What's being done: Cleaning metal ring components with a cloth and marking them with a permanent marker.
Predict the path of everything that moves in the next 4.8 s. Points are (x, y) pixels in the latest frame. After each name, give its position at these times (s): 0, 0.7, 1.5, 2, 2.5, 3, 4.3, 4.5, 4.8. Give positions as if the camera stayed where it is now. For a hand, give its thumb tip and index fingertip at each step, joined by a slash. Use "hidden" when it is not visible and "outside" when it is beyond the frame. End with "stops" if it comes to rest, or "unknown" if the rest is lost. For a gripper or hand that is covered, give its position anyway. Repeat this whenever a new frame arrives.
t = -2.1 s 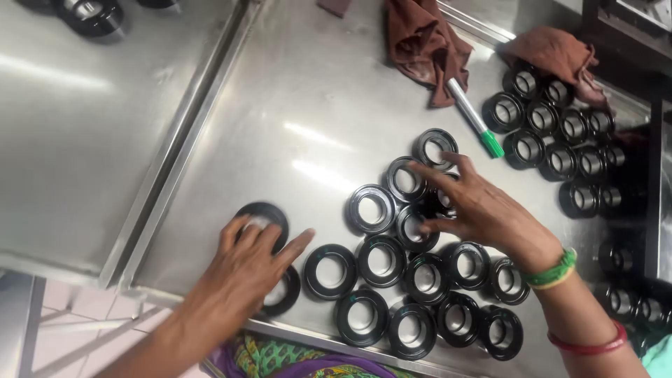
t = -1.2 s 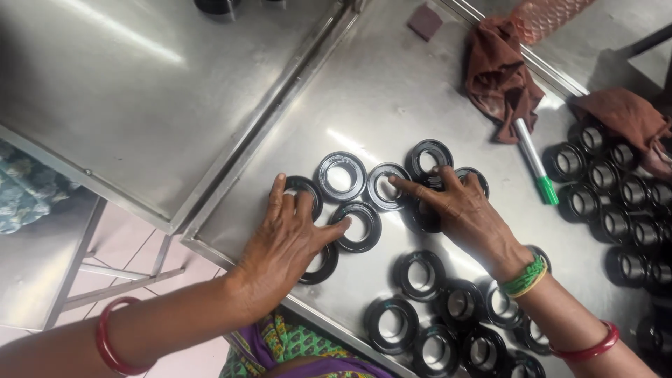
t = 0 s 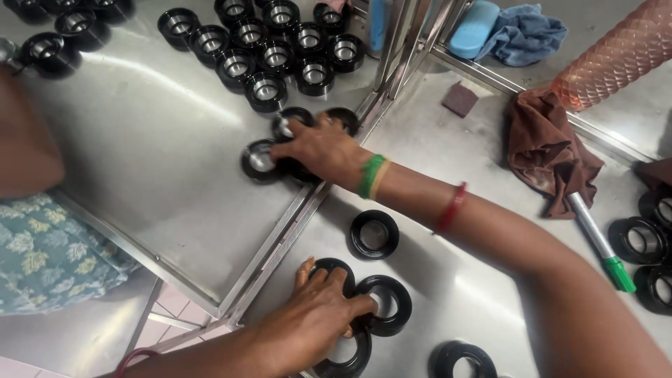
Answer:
bunch of three black rings: (352, 311) (268, 191) (267, 173) hidden hidden hidden hidden hidden hidden
bunch of four black rings: (298, 145) (306, 112) stops
bunch of three black rings: (374, 233) (374, 233) (374, 233) (374, 242) (455, 359) (435, 337) (453, 293) (388, 239) (215, 188)
bunch of four black rings: hidden hidden outside outside outside outside (551, 288) (532, 278) (519, 258)
left hand: (341, 325)/(367, 310) (269, 205)/(283, 181) unknown
right hand: (306, 164)/(275, 158) (500, 192)/(487, 168) outside outside outside outside (557, 322)/(522, 284) (545, 309)/(511, 277) (526, 284)/(499, 252)

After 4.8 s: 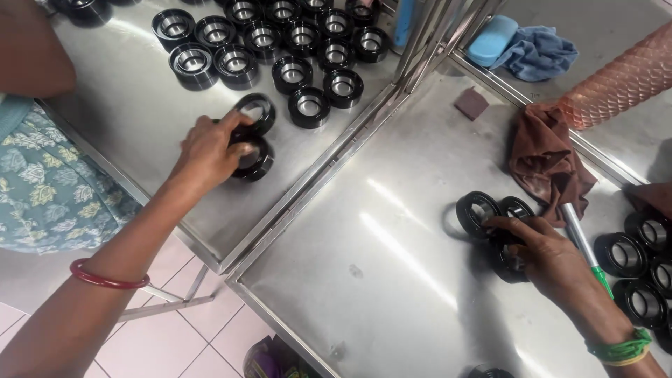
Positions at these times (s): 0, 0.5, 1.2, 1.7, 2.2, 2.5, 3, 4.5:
green-capped marker: (584, 247) (584, 247) (584, 247) (584, 247) (584, 247) (584, 247) (584, 247) (591, 234)
bunch of three black rings: (246, 136) (232, 98) (234, 82) hidden hidden hidden hidden hidden
bunch of four black rings: (502, 233) (454, 179) (269, 161) (257, 110) hidden hidden hidden hidden
pair of black rings: outside outside outside outside outside (479, 368) (475, 323) hidden
black metal ring: outside outside outside outside outside outside (515, 303) hidden
left hand: (252, 152)/(250, 124) (235, 119)/(253, 94) (161, 53)/(151, 46) (264, 102)/(262, 102) (420, 347)/(450, 359) outside (468, 333)/(456, 329) unknown
right hand: (506, 252)/(485, 224) (474, 202)/(448, 158) (276, 168)/(243, 173) (398, 146)/(378, 127) outside outside (521, 312)/(508, 303) (579, 251)/(596, 240)

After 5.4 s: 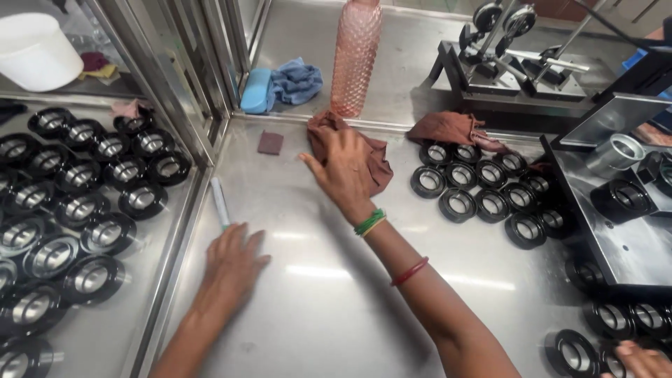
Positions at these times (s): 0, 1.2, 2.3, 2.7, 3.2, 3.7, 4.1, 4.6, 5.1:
brown cloth: (357, 155) (440, 361) outside outside (386, 360) (413, 345) (403, 376) outside outside
black metal ring: hidden hidden (460, 323) (388, 327) (333, 342) (371, 366) outside outside (313, 373)
left hand: (267, 260)/(262, 233) outside/(436, 352) (438, 351)/(445, 341) (396, 349)/(386, 337) (317, 305)/(328, 335) (351, 331)/(379, 359) (381, 365)/outside (340, 317)/(361, 335) (312, 316)/(350, 330)
right hand: (300, 160)/(323, 135) (543, 360)/(560, 305) (537, 338)/(525, 316) (480, 363)/(495, 349) outside/(362, 362) (388, 345)/(396, 322) (404, 353)/(388, 341) (414, 355)/(373, 354) outside

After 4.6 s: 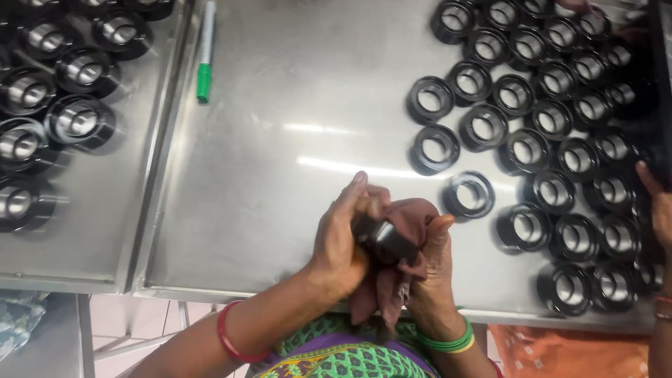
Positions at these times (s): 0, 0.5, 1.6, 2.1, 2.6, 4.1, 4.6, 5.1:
brown cloth: (401, 252) (432, 276) (435, 243) (419, 245) (423, 225) (418, 220) (416, 226) (551, 284)
black metal ring: (384, 239) (325, 228) (266, 62) stops
black metal ring: (468, 195) (468, 195) (414, 206) (391, 231) (391, 227) (381, 210) (381, 215) (345, 170)
black metal ring: (435, 149) (435, 149) (435, 149) (435, 149) (435, 149) (382, 211) (380, 216) (346, 170)
left hand: (358, 180)/(380, 199) (326, 177)/(367, 194) (390, 169)/(395, 200) (384, 211)/(390, 222) (359, 188)/(392, 199) (378, 191)/(376, 211) (366, 199)/(381, 192) (351, 191)/(353, 168)
right hand: (439, 220)/(391, 218) (414, 280)/(405, 248) (429, 252)/(430, 215) (406, 221)/(394, 219) (420, 224)/(401, 222) (391, 226)/(393, 204) (402, 216)/(402, 214) (579, 260)/(554, 267)

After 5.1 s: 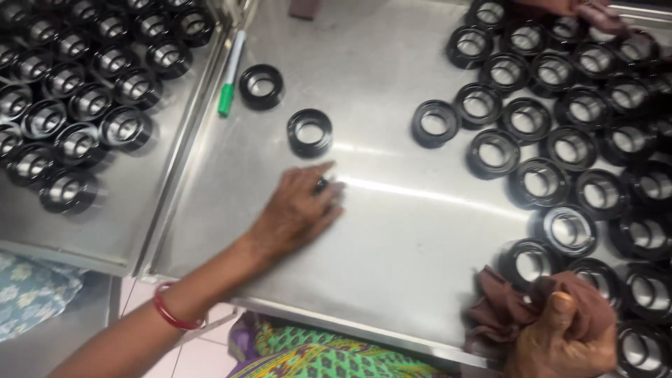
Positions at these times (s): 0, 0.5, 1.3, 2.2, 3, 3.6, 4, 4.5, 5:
brown cloth: (530, 310) (511, 292) (401, 238) (491, 298) (487, 281) (386, 268) (386, 302) (499, 292) (474, 282)
black metal ring: (318, 185) (249, 156) stops
black metal ring: (318, 185) (283, 94) stops
black metal ring: (435, 123) (423, 151) (335, 212) (378, 229) (281, 141) stops
black metal ring: (494, 153) (494, 153) (494, 153) (494, 153) (405, 226) (358, 217) (373, 241) (372, 189) (334, 102)
black metal ring: hidden (463, 148) (463, 148) (463, 148) (463, 148) (463, 148) (463, 148) (463, 148) (443, 158)
left hand: (338, 206)/(340, 184) (438, 181)/(426, 161) (373, 209)/(381, 230) (383, 199)/(404, 207) (409, 266)/(408, 233) (361, 206)/(373, 223) (364, 210)/(387, 223) (392, 214)/(393, 180) (455, 190)/(449, 166)
right hand: (556, 286)/(537, 293) (504, 271)/(518, 259) (389, 226)/(397, 212) (448, 287)/(449, 272) (493, 256)/(497, 238) (375, 249)/(377, 235) (422, 232)/(396, 240) (521, 264)/(504, 263) (469, 257)/(484, 248)

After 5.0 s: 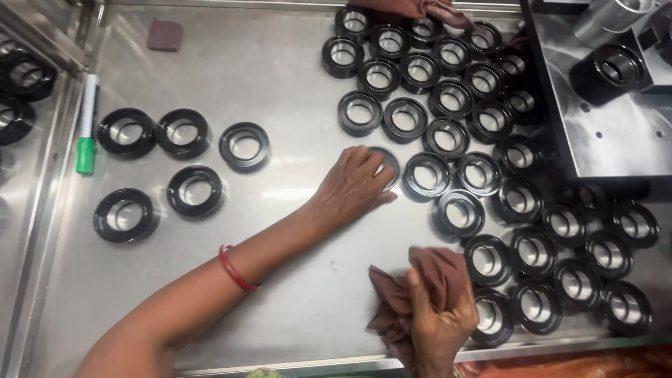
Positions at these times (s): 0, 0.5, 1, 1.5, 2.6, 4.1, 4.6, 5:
brown cloth: (415, 294) (349, 278) (322, 327) (411, 279) (424, 284) (330, 288) (339, 303) (462, 350)
black metal ring: (378, 168) (323, 232) (309, 274) (302, 228) (189, 171) stops
black metal ring: (359, 112) (359, 112) (359, 112) (359, 112) (415, 143) (268, 291) (309, 286) (220, 224)
bunch of three black rings: (375, 84) (375, 84) (375, 84) (375, 84) (384, 94) (322, 234) stops
left hand: (393, 199)/(385, 176) (311, 193)/(322, 222) (293, 221)/(320, 243) (329, 215)/(348, 200) (406, 140)/(401, 99) (276, 256)/(292, 264) (293, 252)/(327, 242) (283, 253)/(275, 217)
right hand: (408, 270)/(422, 258) (331, 275)/(340, 255) (370, 241)/(334, 256) (418, 270)/(412, 266) outside (314, 279)/(321, 257) (311, 305)/(330, 283) (483, 318)/(466, 319)

